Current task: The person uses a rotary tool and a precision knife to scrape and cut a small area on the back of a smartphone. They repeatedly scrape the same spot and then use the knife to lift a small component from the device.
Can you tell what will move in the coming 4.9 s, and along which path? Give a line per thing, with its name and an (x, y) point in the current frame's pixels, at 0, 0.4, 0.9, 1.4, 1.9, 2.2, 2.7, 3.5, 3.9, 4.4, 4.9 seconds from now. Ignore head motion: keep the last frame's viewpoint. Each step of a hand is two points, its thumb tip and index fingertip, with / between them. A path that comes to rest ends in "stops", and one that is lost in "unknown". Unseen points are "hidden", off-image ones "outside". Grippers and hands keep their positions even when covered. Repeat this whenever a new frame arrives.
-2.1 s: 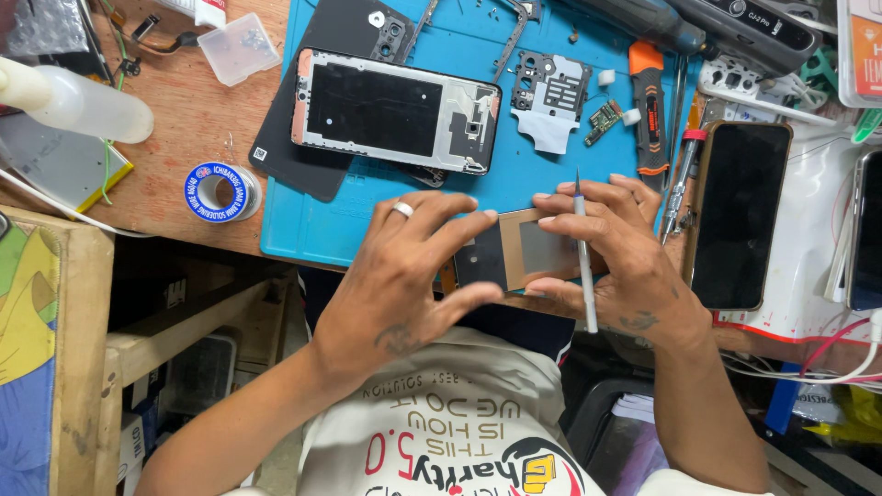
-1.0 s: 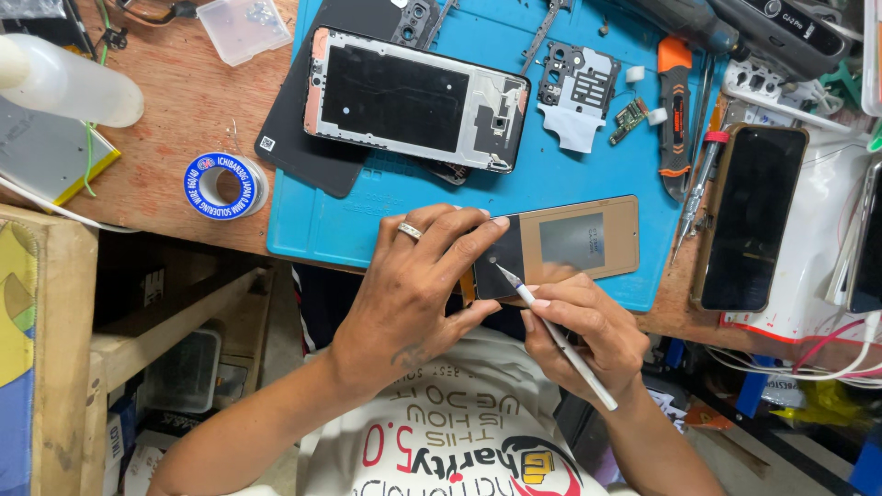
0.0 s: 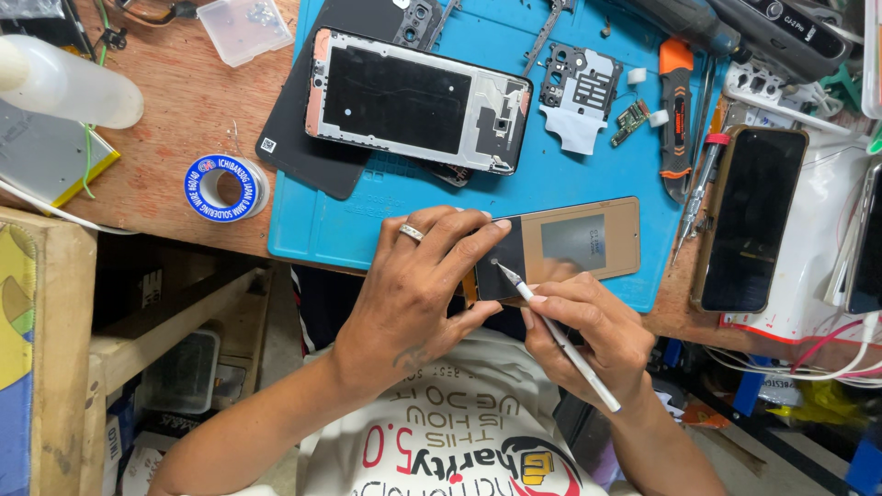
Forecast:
silver precision knife: (558, 338) (564, 333) (543, 340) (537, 340) (536, 338) (534, 338) (540, 338) (552, 338) (558, 339) (539, 338) (537, 337)
right hand: (525, 304)/(539, 294) (531, 303)/(540, 290) (518, 310)/(533, 305) (513, 310)/(529, 313) (513, 309)/(528, 316) (514, 307)/(528, 317) (517, 311)/(535, 318) (526, 308)/(540, 304) (528, 310)/(541, 300) (515, 309)/(531, 313) (514, 309)/(530, 315)

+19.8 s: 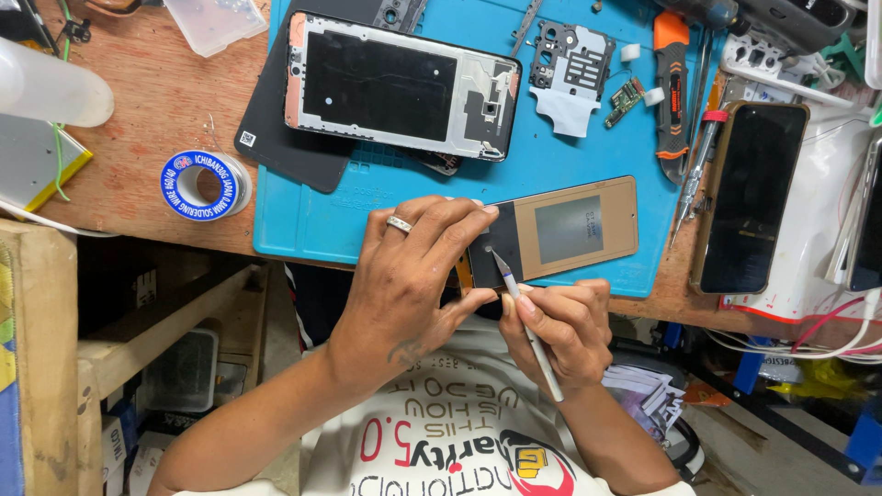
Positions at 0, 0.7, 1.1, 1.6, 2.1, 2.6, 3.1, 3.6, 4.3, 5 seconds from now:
phone display panel with copper and black backing: (551, 233) (551, 233) (551, 233) (551, 232) (550, 234) (550, 246) (553, 264) (552, 276) (554, 276) (552, 267)
silver precision knife: (526, 325) (526, 325) (524, 322) (523, 322) (545, 332) (600, 249) (591, 241) (606, 266) (632, 276) (588, 301)
left hand: (492, 304)/(492, 210) (494, 305)/(490, 211) (495, 303)/(490, 211) (492, 305)/(489, 212) (495, 305)/(492, 211) (492, 374)/(481, 343) (489, 315)/(503, 305) (497, 323)/(509, 312) (473, 285)/(446, 250) (489, 236)/(482, 198)
right hand: (505, 296)/(520, 303) (503, 297)/(520, 302) (502, 297)/(517, 303) (502, 296)/(517, 305) (513, 313)/(542, 311) (534, 314)/(566, 232) (531, 322)/(554, 234) (521, 309)/(576, 246) (555, 311)/(605, 235) (560, 291)/(573, 271)

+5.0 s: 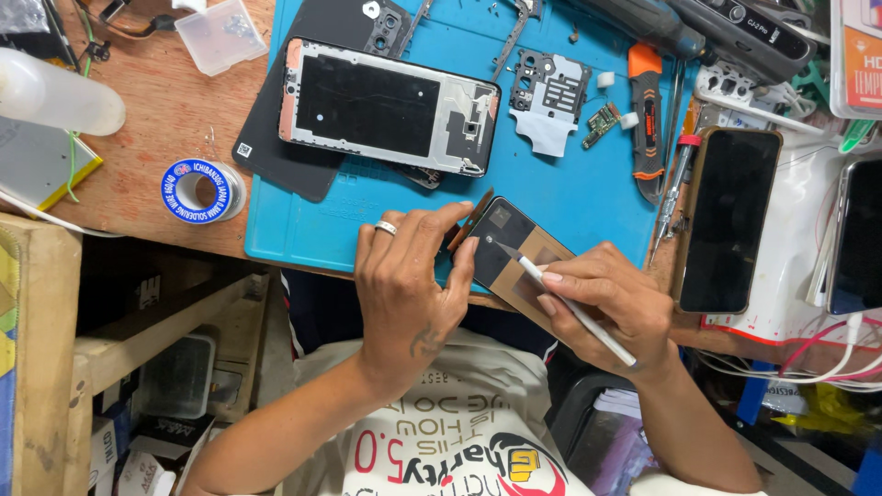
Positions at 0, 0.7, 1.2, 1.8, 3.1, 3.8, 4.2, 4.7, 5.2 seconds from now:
silver precision knife: (566, 304) (563, 300) (574, 309) (590, 292) (544, 260) stops
right hand: (542, 295)/(551, 276) (536, 294)/(550, 276) (530, 335)/(541, 287) (602, 321)/(606, 289) (543, 281)/(533, 250) (543, 282)/(530, 249) (539, 281)/(529, 247) (532, 276)/(529, 246) (534, 272)/(530, 245)

